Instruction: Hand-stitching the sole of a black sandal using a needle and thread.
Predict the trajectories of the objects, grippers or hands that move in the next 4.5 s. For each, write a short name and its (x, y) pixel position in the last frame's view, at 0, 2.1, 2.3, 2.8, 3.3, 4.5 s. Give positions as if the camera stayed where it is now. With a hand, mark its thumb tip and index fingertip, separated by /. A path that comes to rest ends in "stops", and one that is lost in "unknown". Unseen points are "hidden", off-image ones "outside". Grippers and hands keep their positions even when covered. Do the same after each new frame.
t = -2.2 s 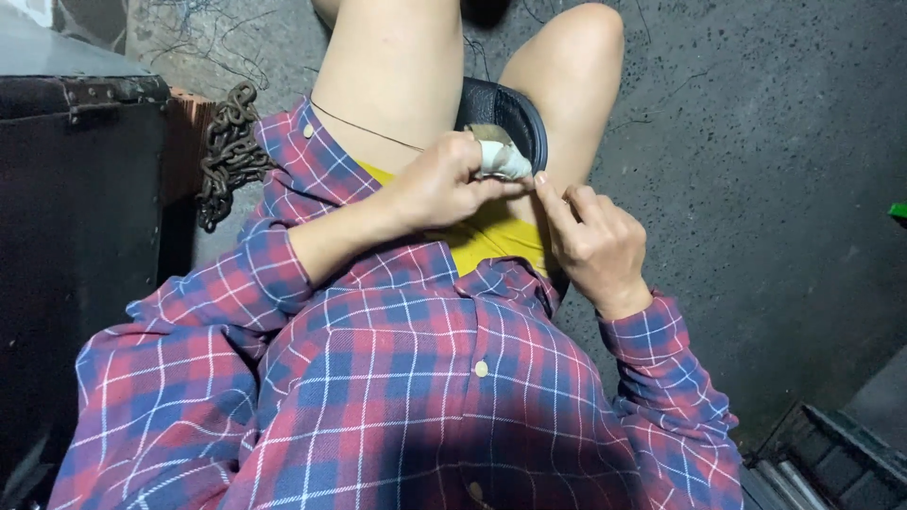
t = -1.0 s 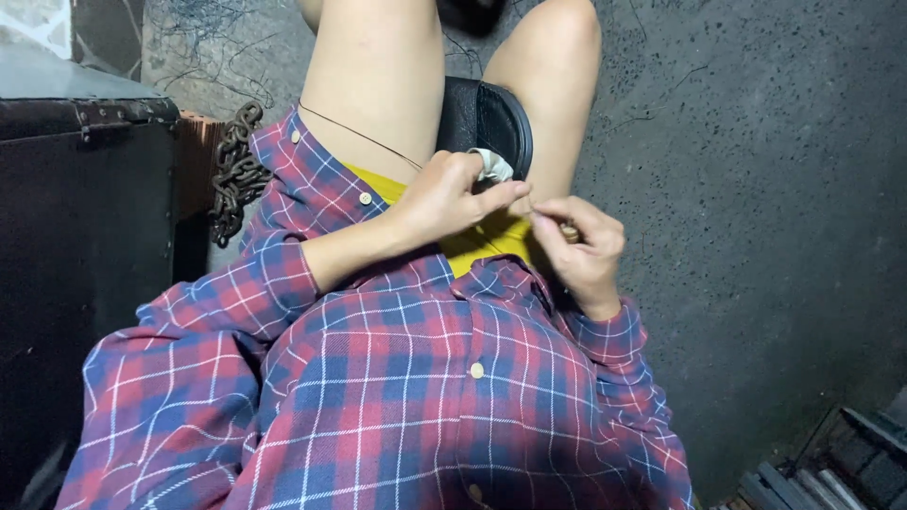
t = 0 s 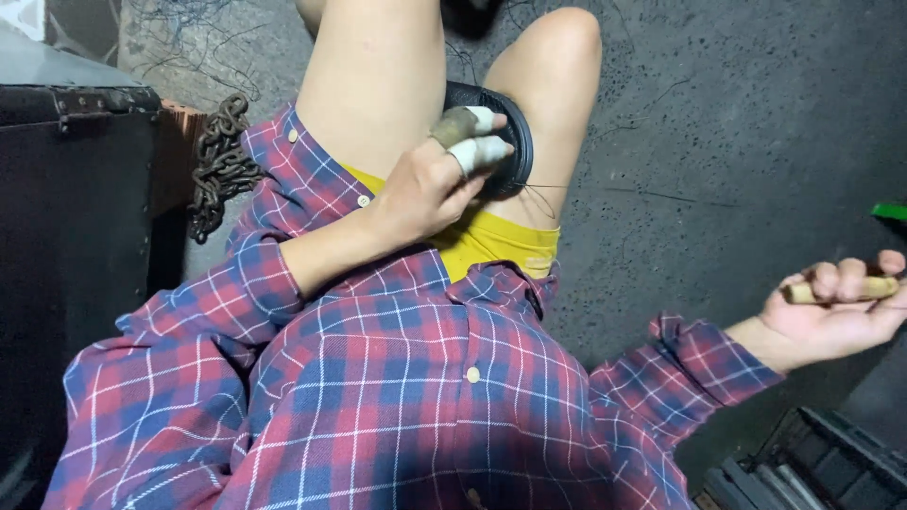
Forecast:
black slide sandal: (496, 130) (479, 152) (479, 152) (486, 175) (479, 179) (486, 149)
wooden-handled stitching awl: (825, 290) (609, 238) (537, 207) (526, 201) (523, 200) (526, 213)
black stitching thread: (556, 188) (384, 127) (376, 139) (332, 120) (332, 120) (368, 142)
left hand: (489, 168)/(506, 144) outside (114, 26)/(65, 1) (497, 163)/(510, 125) (517, 166)/(510, 146) (478, 204)/(460, 207)
right hand: (902, 279)/(884, 261) (609, 246)/(618, 197) (553, 225)/(535, 193) (548, 219)/(526, 187) (549, 214)/(520, 188) (537, 225)/(523, 209)

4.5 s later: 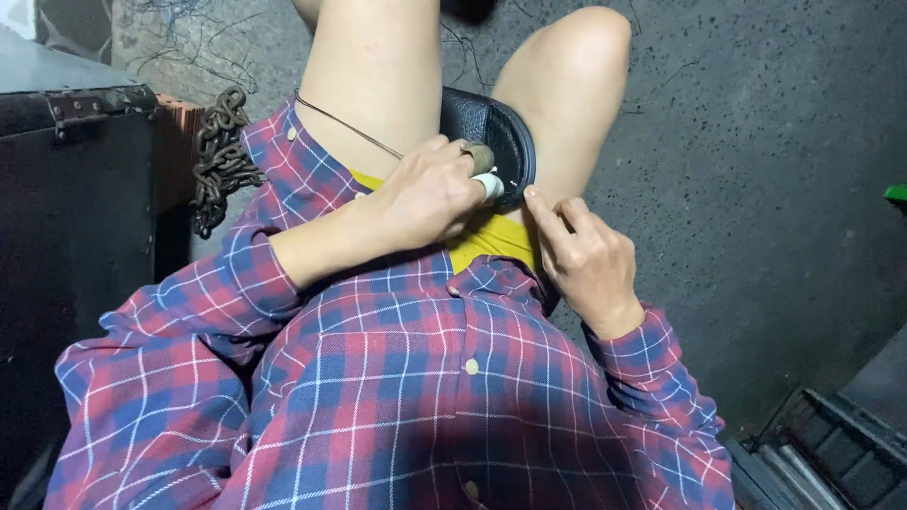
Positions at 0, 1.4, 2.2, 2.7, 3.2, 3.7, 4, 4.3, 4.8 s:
black slide sandal: (490, 139) (489, 143) (492, 139) (489, 136) (492, 131) (492, 131) (492, 131) (492, 131) (488, 177)
wooden-handled stitching awl: (533, 205) (579, 240) (786, 283) (551, 196) (573, 182) (584, 200) (563, 201) (524, 197) (524, 194)
black stitching thread: (368, 136) (410, 145) (390, 136) (383, 134) (383, 78) (366, 82) (412, 130) (378, 138) (336, 110)
left hand: (484, 197)/(465, 200) (501, 228)/(503, 219) (493, 191)/(498, 187) (496, 200)/(469, 198) (575, 4)/(565, 22) (555, 85)/(552, 97) (408, 130)/(412, 125) (304, 79)/(256, 67) (504, 170)/(513, 139)
right hand: (545, 217)/(530, 202) (536, 227)/(538, 225) (886, 240)/(889, 209) (545, 197)/(546, 178) (531, 197)/(530, 201) (538, 216)/(539, 216) (580, 210)/(560, 174) (557, 216)/(527, 186) (554, 216)/(523, 185)

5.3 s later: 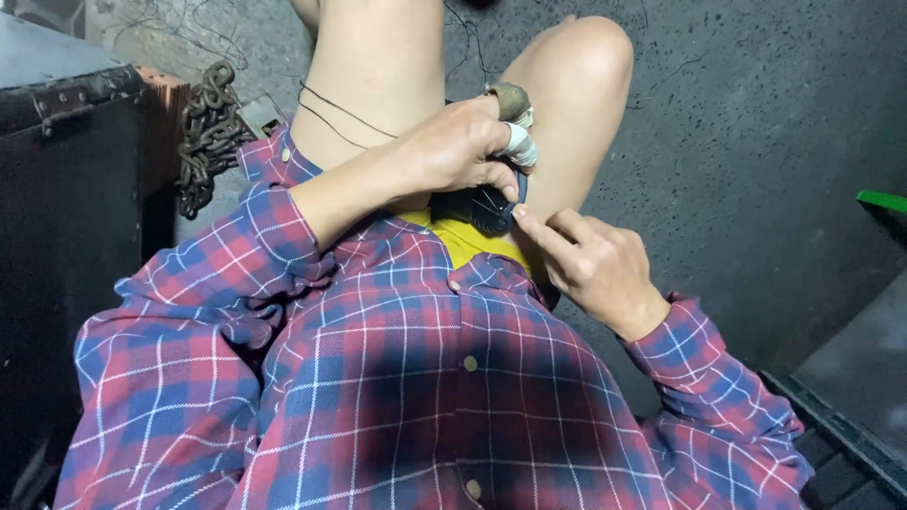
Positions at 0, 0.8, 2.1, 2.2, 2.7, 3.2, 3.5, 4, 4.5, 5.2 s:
black slide sandal: (482, 203) (500, 171) (514, 179) (508, 166) (520, 157) (521, 156) (527, 157) (526, 151) (520, 170) (517, 175)
wooden-handled stitching awl: (520, 217) (543, 243) (531, 245) (532, 238) (543, 236) (537, 225) (536, 222) (540, 235) (585, 284) (537, 264)
black stitching thread: (346, 122) (378, 149) (356, 139) (359, 129) (386, 132) (436, 137) (428, 134) (436, 139) (455, 146) (450, 154)
left hand: (519, 199)/(527, 172) (498, 237)/(495, 228) (510, 170)/(491, 162) (493, 164)/(473, 155) (496, 210)/(487, 199) (505, 281)/(509, 274) (496, 200)/(514, 193) (524, 221)/(517, 194) (504, 234)/(492, 215) (495, 227)/(486, 239)
right hand: (549, 231)/(518, 210) (545, 258)/(538, 235) (532, 264)/(527, 240) (535, 257)/(529, 234) (547, 255)/(541, 233) (543, 239)/(533, 218) (546, 247)/(537, 223) (556, 261)/(540, 231) (554, 267)/(566, 247) (532, 262)/(532, 246)

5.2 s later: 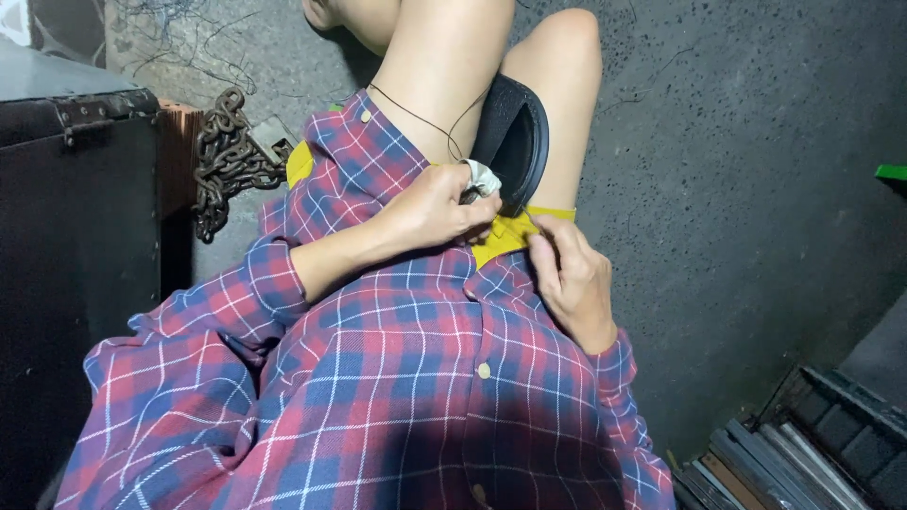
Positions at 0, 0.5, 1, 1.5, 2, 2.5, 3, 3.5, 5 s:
black slide sandal: (512, 142) (512, 142) (516, 135) (520, 114) (520, 114) (520, 114) (526, 131) (532, 126) (519, 127)
wooden-handled stitching awl: (543, 235) (737, 299) (564, 216) (576, 202) (598, 215) (600, 225) (545, 202) (550, 196) (536, 200)
black stitching thread: (446, 136) (459, 124) (539, 200) (555, 194) (553, 202) (486, 158) (414, 109) (414, 109) (406, 127)
left hand: (497, 201)/(489, 214) (491, 178)/(494, 179) (509, 199)/(485, 190) (646, 29)/(622, 49) (534, 204)/(530, 196) unknown
right hand: (537, 233)/(536, 219) (838, 255)/(846, 239) (538, 205)/(545, 207) (537, 201)/(538, 201) (567, 211)/(565, 202) (600, 228)/(607, 188) (562, 227)/(540, 195) (576, 218)/(546, 195) (557, 219)/(537, 199)

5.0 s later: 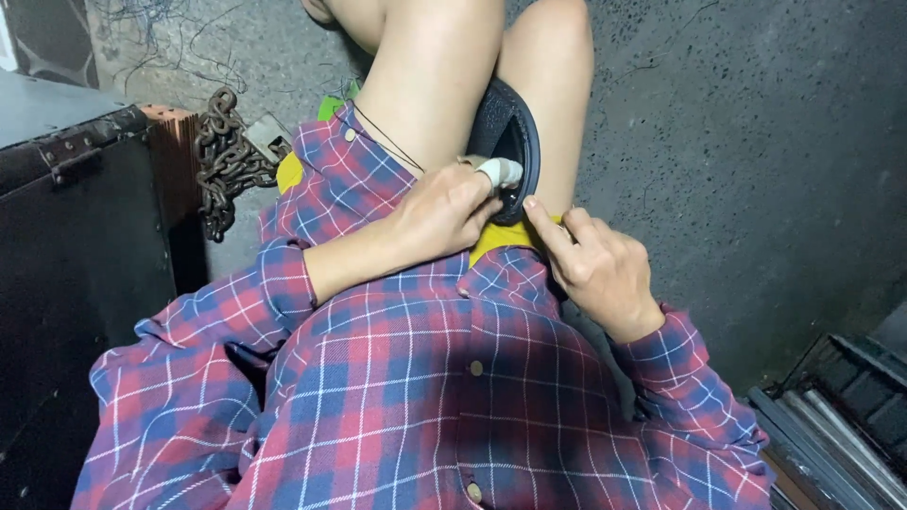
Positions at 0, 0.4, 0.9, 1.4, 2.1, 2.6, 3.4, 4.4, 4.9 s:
black slide sandal: (507, 142) (512, 147) (507, 148) (512, 153) (512, 153) (513, 158) (514, 200) stops
wooden-handled stitching awl: (531, 211) (575, 235) (586, 248) (553, 270) (580, 265) (572, 249) (566, 239) (649, 209) (537, 189)
black stitching thread: (390, 142) (393, 148) (422, 146) (423, 145) (421, 144) (411, 143) (435, 92) (528, 181) (393, 89)
left hand: (508, 209)/(494, 198) (514, 204)/(512, 172) (495, 228)/(475, 222) (511, 228)/(479, 226) (497, 206)/(472, 223) (488, 208)/(484, 207) (638, 97)/(620, 114) (454, 200)/(471, 171) outside
right hand: (554, 232)/(532, 210) (609, 275)/(571, 228) (546, 237)/(551, 225) (520, 258)/(518, 253) (575, 256)/(568, 231) (537, 248)/(557, 207) (532, 240)/(526, 238) (603, 214)/(597, 202) (500, 176)/(542, 133)

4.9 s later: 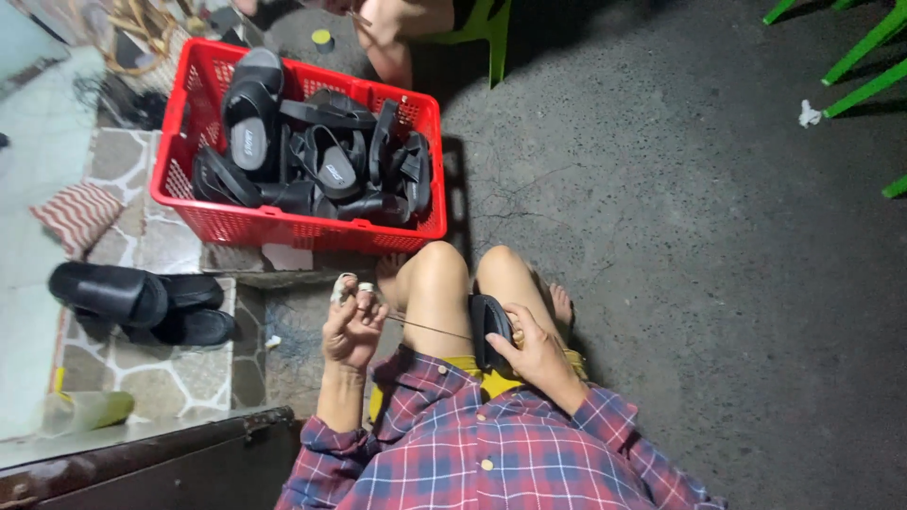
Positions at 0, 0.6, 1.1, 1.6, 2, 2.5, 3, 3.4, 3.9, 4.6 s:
black slide sandal: (490, 333) (487, 335) (479, 336) (485, 336) (481, 333) (481, 335) (476, 333) (477, 321) stops
wooden-handled stitching awl: (517, 336) (519, 332) (528, 356) (521, 358) (530, 344) (523, 355) (539, 359) (524, 372) stops
black stitching thread: (425, 327) (429, 340) (415, 347) stops
left hand: (357, 296)/(355, 280) (349, 342)/(331, 328) (512, 394)/(504, 367) (506, 385)/(499, 353) (502, 385)/(493, 343) (504, 385)/(495, 341) (503, 377)/(495, 340) (504, 387)/(499, 337) (511, 377)/(496, 324) (507, 381)/(499, 335)
right hand: (489, 335)/(503, 305) (501, 339)/(502, 308) (513, 367)/(514, 330) (499, 373)/(507, 335) (515, 353)/(507, 320) (514, 362)/(504, 331) (537, 367)/(523, 339) (542, 387)/(517, 367) stops

